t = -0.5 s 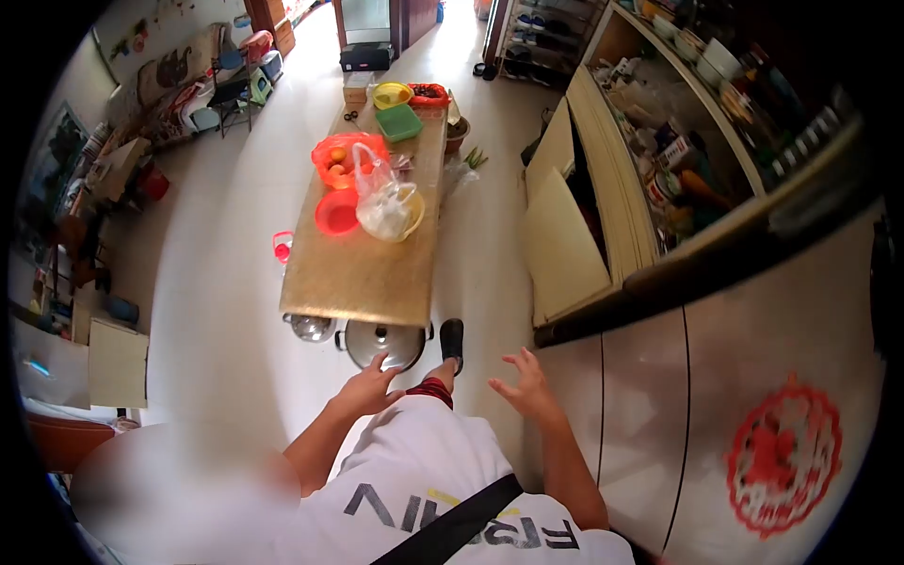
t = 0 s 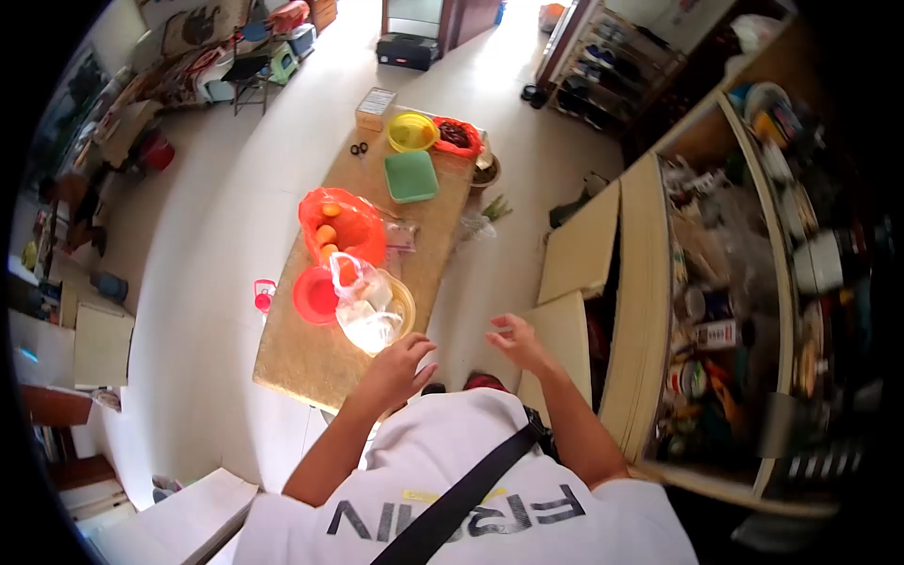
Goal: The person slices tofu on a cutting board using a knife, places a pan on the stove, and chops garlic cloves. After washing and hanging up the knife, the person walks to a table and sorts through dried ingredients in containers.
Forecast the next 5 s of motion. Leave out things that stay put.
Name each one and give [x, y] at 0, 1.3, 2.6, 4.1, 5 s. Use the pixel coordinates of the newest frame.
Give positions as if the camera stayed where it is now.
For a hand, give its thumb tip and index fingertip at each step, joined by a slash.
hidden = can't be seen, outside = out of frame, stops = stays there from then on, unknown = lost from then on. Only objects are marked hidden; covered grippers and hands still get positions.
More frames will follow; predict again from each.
small handful of dried red chilies: hidden [459, 141] [434, 92] [404, 178] [392, 172]
left hand: [435, 367]/[433, 348] [448, 208]/[438, 216] [448, 211]/[438, 217] [434, 392]/[424, 390] [449, 330]/[438, 334]
right hand: [487, 336]/[494, 323] [459, 144]/[463, 142] [435, 89]/[433, 89] [397, 169]/[399, 174] [384, 164]/[385, 165]

